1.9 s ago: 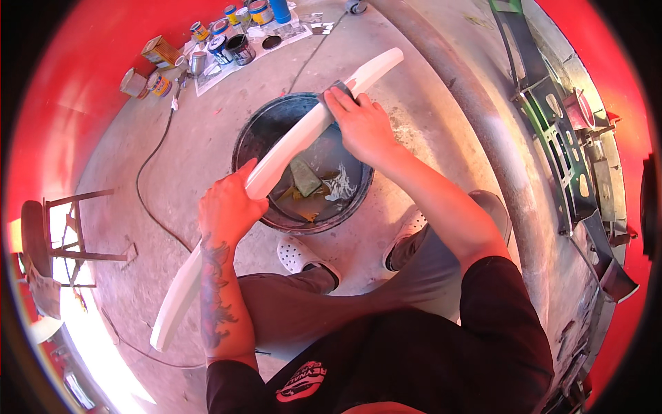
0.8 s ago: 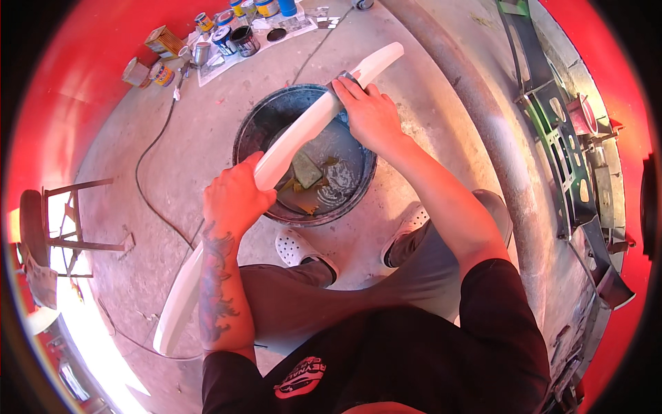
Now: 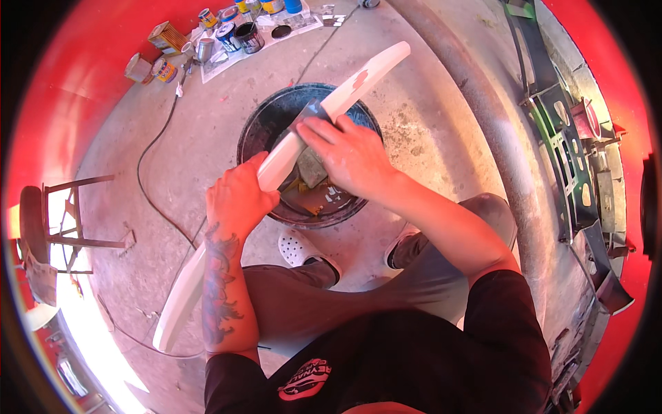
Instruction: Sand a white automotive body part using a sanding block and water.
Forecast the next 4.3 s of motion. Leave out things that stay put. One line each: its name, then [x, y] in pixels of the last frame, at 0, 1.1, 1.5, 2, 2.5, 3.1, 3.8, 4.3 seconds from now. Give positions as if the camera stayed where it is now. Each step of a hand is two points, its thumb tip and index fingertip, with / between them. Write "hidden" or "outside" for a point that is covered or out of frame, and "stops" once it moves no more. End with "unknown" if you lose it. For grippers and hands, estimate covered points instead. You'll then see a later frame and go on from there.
dark sanding block with sandpaper: [311, 120] [299, 134] [290, 150] [296, 139] [347, 88] [309, 122] [304, 134] [295, 148]
left hand: [269, 193]/[264, 159] [278, 191]/[274, 161] [279, 190]/[275, 161] [277, 192]/[271, 166] [278, 189]/[272, 166] [274, 189]/[270, 173] stops
right hand: [332, 148]/[308, 122] [326, 158]/[301, 129] [317, 171]/[290, 146] [318, 167]/[289, 142] [348, 124]/[332, 90] [331, 152]/[308, 123] [324, 164]/[293, 140] [318, 175]/[287, 153]

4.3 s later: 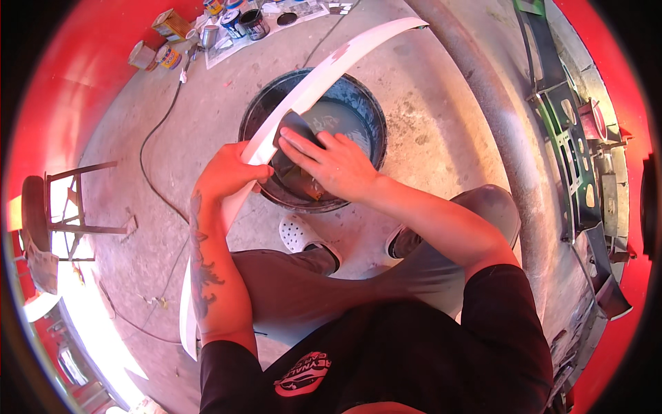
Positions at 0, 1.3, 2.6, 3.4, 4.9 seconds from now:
long curved white car trim piece: [259, 152] [264, 151] [270, 155] stops
dark sanding block with sandpaper: [295, 132] [360, 66] [331, 79] [344, 70] [329, 78]
right hand: [318, 160]/[287, 136] [360, 106]/[340, 70] [338, 120]/[313, 87] [352, 102]/[329, 72] [340, 112]/[315, 82]

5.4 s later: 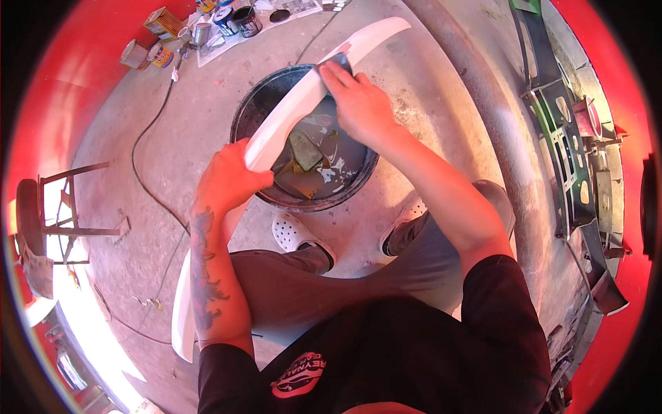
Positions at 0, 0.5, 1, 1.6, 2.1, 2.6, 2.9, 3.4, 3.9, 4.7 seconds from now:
long curved white car trim piece: [262, 154] [254, 155] [254, 152] [251, 149] [248, 148] [246, 149] [245, 147] [243, 147] [246, 148] [247, 156]
dark sanding block with sandpaper: [334, 70] [287, 119] [319, 82] [303, 107] [301, 102] [285, 127] [282, 125] [296, 105] [322, 70] [349, 59]
left hand: [265, 174]/[258, 150] [261, 175]/[254, 155] [262, 174]/[255, 156] [260, 170]/[256, 159] [256, 170]/[256, 155] [256, 169]/[256, 157] [253, 166]/[253, 160] [253, 165]/[252, 159] [252, 171]/[254, 159] [248, 186]/[248, 167]
right hand: [342, 106]/[319, 71] [313, 147]/[284, 117] [330, 117]/[310, 86] [320, 137]/[295, 107] [313, 145]/[283, 118] [308, 157]/[274, 131] [303, 151]/[274, 127] [311, 137]/[280, 114] [333, 110]/[307, 78] [347, 99]/[326, 67]

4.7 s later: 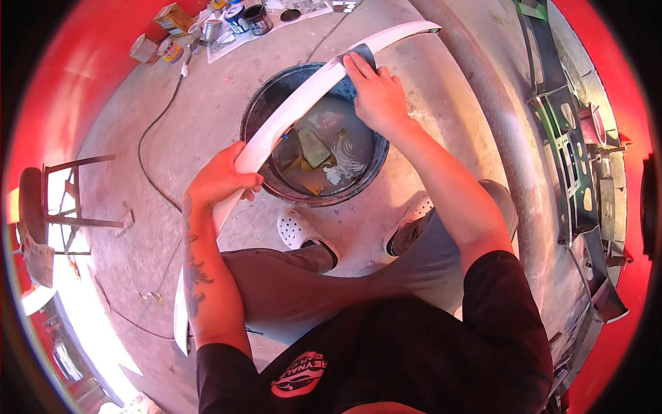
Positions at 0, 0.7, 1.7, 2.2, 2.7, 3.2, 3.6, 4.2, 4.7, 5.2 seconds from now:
long curved white car trim piece: [257, 150] [255, 154] [259, 151] [252, 151] [254, 146] [261, 128] [270, 127] [267, 173] [265, 181] [257, 197]
dark sanding block with sandpaper: [359, 60] [295, 115] [308, 112] [299, 122] [341, 73] [321, 72] [452, 15] [308, 145] [288, 182] [315, 155]
left hand: [257, 179]/[257, 161] [262, 182]/[256, 161] [266, 175]/[260, 155] [261, 172]/[260, 155] [260, 168]/[264, 153] [240, 177]/[254, 159] [197, 278]/[214, 220] [235, 268]/[246, 223] [250, 258]/[244, 229] [250, 262]/[238, 232]
right hand: [356, 99]/[337, 66] [315, 146]/[287, 122] [324, 144]/[302, 116] [315, 154]/[287, 129] [343, 114]/[322, 81] [339, 99]/[312, 68] [445, 51]/[437, 8] [337, 168]/[295, 133] [319, 197]/[282, 173] [332, 189]/[303, 158]

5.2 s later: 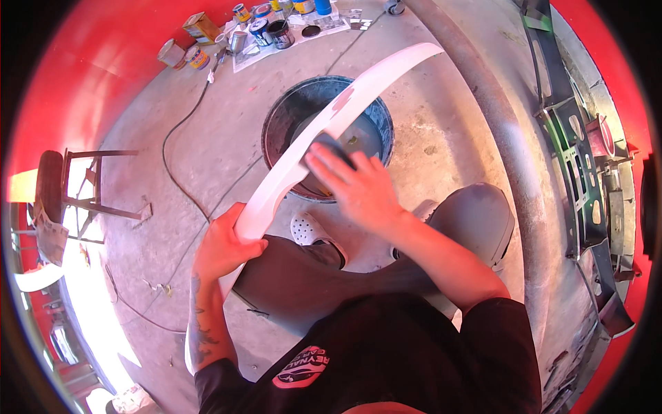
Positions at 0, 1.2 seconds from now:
long curved white car trim piece: [276, 186] [333, 89]
dark sanding block with sandpaper: [329, 153] [376, 103]
left hand: [263, 243]/[255, 216] [340, 99]/[328, 77]
right hand: [343, 184]/[318, 154] [384, 109]/[377, 98]

